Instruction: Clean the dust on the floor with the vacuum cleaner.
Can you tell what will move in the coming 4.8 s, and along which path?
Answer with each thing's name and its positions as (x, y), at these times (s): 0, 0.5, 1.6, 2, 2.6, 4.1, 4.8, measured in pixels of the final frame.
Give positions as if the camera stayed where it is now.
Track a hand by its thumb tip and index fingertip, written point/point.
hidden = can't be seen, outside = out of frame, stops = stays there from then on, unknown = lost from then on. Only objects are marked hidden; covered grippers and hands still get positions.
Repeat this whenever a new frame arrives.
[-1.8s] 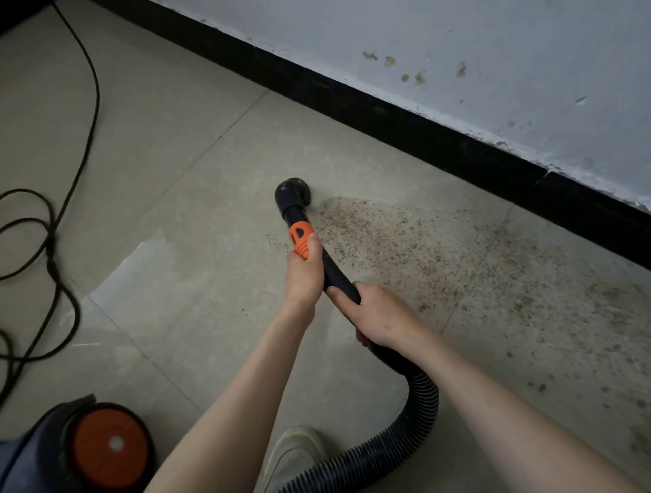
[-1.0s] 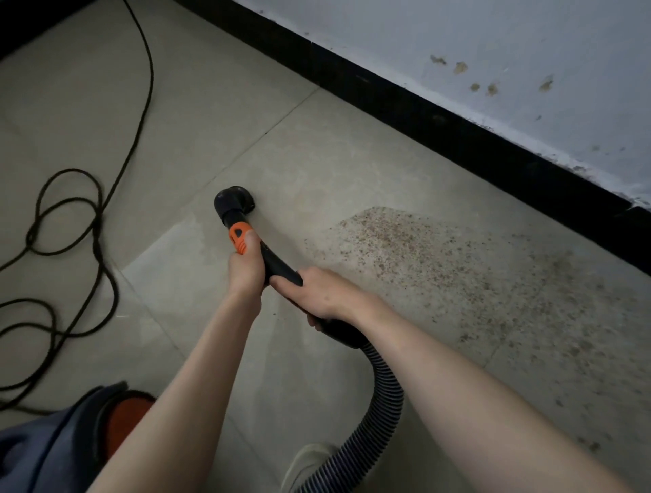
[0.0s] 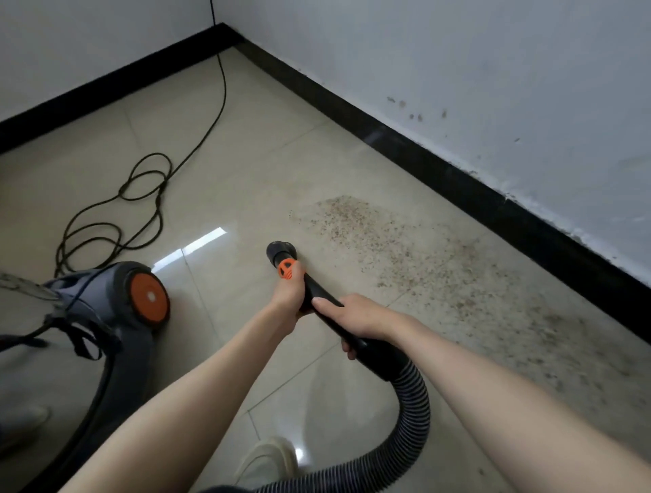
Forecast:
black and orange vacuum hose wand with round brush: (315, 292) (295, 253) (311, 251) (328, 241) (285, 270) (345, 248) (318, 287)
left hand: (302, 268)/(308, 277) (284, 220)/(289, 231) (298, 211)/(310, 228) (320, 200)/(329, 220) (267, 236)/(278, 251) (339, 208)/(345, 228) (301, 254)/(314, 272)
right hand: (309, 298)/(327, 322) (288, 262)/(308, 284) (300, 260)/(322, 273) (313, 248)/(333, 264) (280, 283)/(304, 289) (334, 251)/(350, 276) (315, 302)/(341, 322)

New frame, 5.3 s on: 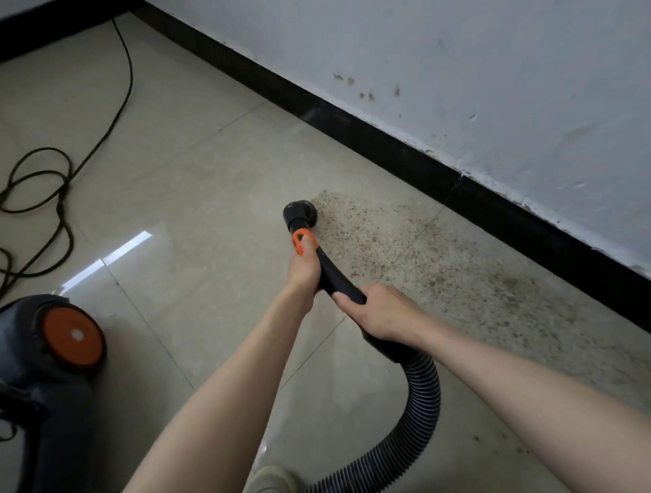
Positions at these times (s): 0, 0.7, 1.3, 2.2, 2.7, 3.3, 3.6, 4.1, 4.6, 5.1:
black and orange vacuum hose wand with round brush: (331, 274) (347, 226) (314, 289) (337, 321) (372, 375) (373, 385) (389, 373) (399, 366) (370, 301) (360, 290)
left hand: (308, 236)/(319, 253) (333, 189)/(336, 214) (294, 250)/(305, 274) (310, 280)/(318, 301) (351, 329)/(354, 348) (350, 346)/(345, 369) (373, 331)/(367, 355) (383, 324)/(382, 347) (356, 272)/(367, 289) (345, 263)/(357, 281)
right hand: (330, 290)/(359, 313) (341, 233)/(357, 263) (316, 301)/(346, 327) (342, 338)/(377, 365) (373, 387)/(393, 427) (375, 375)/(382, 420) (394, 366)/(399, 417) (402, 362)/(403, 412) (373, 298)/(387, 338) (358, 289)/(380, 323)

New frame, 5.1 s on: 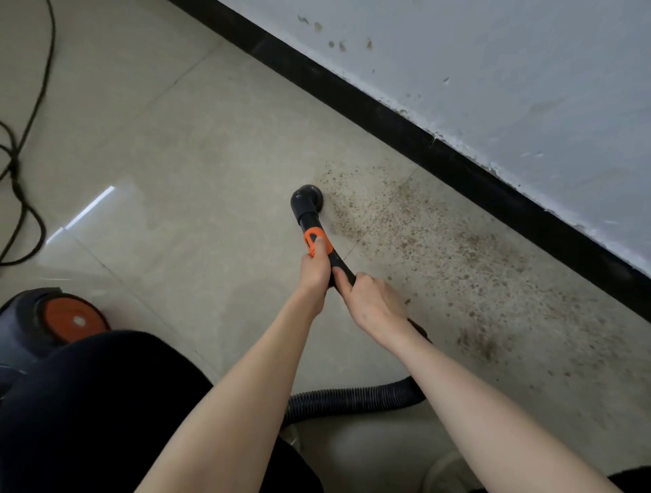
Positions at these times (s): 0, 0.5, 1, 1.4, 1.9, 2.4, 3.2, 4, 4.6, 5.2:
black and orange vacuum hose wand with round brush: (337, 264) (335, 225) (378, 207) (333, 215) (343, 260) (385, 237) (362, 236) (386, 260) (394, 251) (353, 294)
left hand: (322, 238)/(335, 254) (323, 201)/(337, 216) (374, 181)/(381, 202) (322, 191)/(333, 206) (326, 227)/(335, 239) (376, 198)/(378, 219) (350, 199)/(357, 220) (376, 224)/(377, 241) (384, 213)/(384, 236) (337, 258)/(343, 276)
right hand: (334, 267)/(355, 293) (334, 226)/(351, 252) (376, 207)/(381, 242) (331, 214)/(345, 246) (350, 271)/(365, 302) (389, 244)/(394, 282) (366, 241)/(378, 273) (394, 270)/(403, 302) (399, 260)/(408, 296) (359, 306)/(380, 331)

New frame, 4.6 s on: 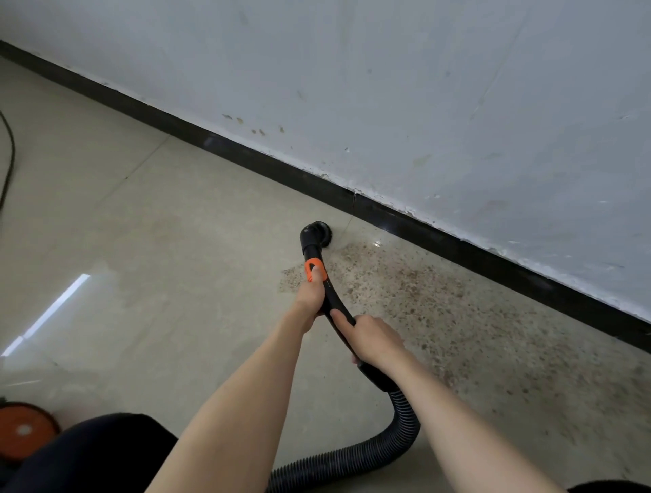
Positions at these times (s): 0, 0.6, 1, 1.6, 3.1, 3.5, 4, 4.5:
black and orange vacuum hose wand with round brush: (332, 301) (298, 350) (323, 338) (318, 330) (327, 410) (287, 400) (328, 439) (369, 474)
left hand: (317, 266)/(325, 286) (279, 317)/(291, 332) (307, 304)/(320, 321) (302, 297)/(313, 316) (305, 361)/(314, 382) (256, 361)/(270, 377) (300, 388)/(309, 406) (340, 418)/(337, 432)
right hand: (332, 310)/(349, 342) (298, 363)/(327, 383) (325, 351)/(348, 380) (321, 341)/(345, 370) (325, 423)/(345, 463) (281, 409)/(315, 442) (331, 452)/(355, 492) (377, 491)/outside

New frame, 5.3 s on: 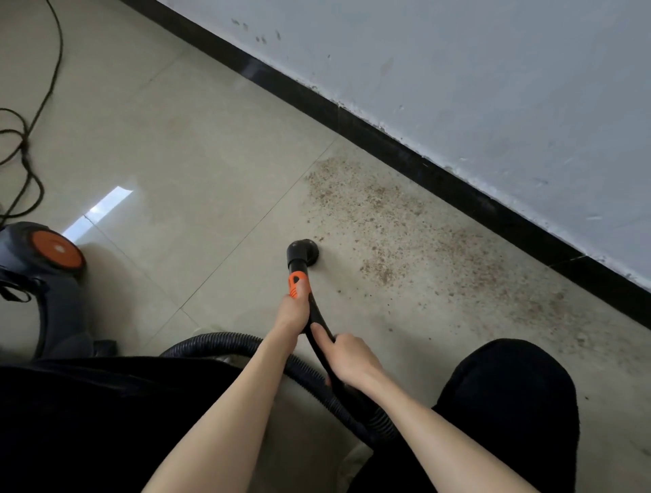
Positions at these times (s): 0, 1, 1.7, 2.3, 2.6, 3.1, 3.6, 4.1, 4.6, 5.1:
black and orange vacuum hose wand with round brush: (314, 319) (311, 218) (319, 191) (354, 213) (379, 236) (421, 271) (425, 274) (392, 238) (356, 201) (317, 180)
left hand: (301, 276)/(306, 296) (301, 182)/(308, 200) (318, 151)/(321, 176) (354, 171)/(353, 192) (381, 195)/(373, 214) (432, 228)/(418, 248) (441, 231)/(427, 253) (404, 210)/(395, 227) (364, 174)/(359, 194) (326, 147)/(327, 170)
right hand: (311, 322)/(322, 366) (314, 228)/(328, 248) (314, 201)/(327, 220) (350, 222)/(361, 244) (377, 247)/(383, 270) (414, 286)/(417, 311) (416, 288)/(417, 312) (384, 255)/(388, 285) (357, 217)/(361, 240) (314, 188)/(323, 212)

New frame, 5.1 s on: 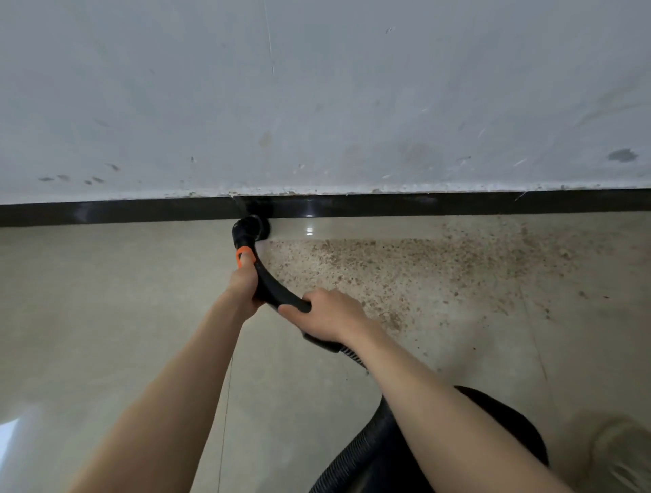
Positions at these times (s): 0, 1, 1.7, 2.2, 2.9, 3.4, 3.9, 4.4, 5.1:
black and orange vacuum hose wand with round brush: (270, 288) (316, 325) (373, 327) (412, 326) (345, 316) (256, 340) (271, 352) (293, 351) (338, 346)
left hand: (252, 247)/(266, 266) (299, 274)/(299, 292) (364, 276)/(362, 292) (415, 271)/(397, 285) (334, 263)/(327, 283) (236, 289)/(238, 312) (255, 299)/(257, 322) (282, 298)/(286, 321) (337, 295)/(336, 317)
right hand: (279, 304)/(304, 318) (327, 350)/(344, 363) (379, 358)/(394, 370) (414, 351)/(423, 370) (352, 342)/(364, 359) (263, 367)/(288, 378) (274, 382)/(296, 393) (291, 377)/(308, 392) (333, 368)/(348, 387)

